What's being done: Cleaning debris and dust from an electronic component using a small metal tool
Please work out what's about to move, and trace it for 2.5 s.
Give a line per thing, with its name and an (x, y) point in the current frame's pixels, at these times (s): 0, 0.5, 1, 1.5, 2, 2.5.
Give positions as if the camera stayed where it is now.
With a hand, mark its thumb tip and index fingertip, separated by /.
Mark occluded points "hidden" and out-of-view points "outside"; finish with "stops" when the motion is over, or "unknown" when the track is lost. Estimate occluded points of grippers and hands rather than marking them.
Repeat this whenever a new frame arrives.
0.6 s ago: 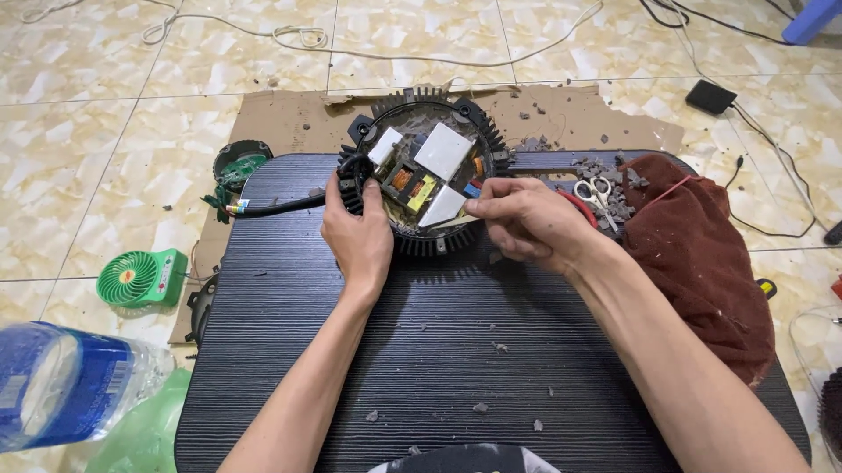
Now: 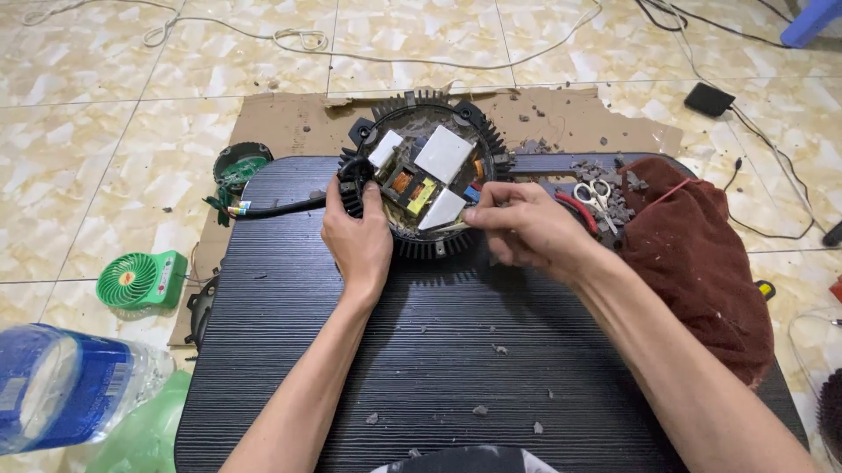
small thin metal tool: (458, 222) (455, 229) (444, 229) (441, 231) (441, 231) (451, 233)
right hand: (470, 214)/(482, 226) (473, 229)/(468, 229) (446, 224)/(459, 221) (461, 210)/(482, 232) (463, 200)/(481, 231) (475, 200)/(497, 233)

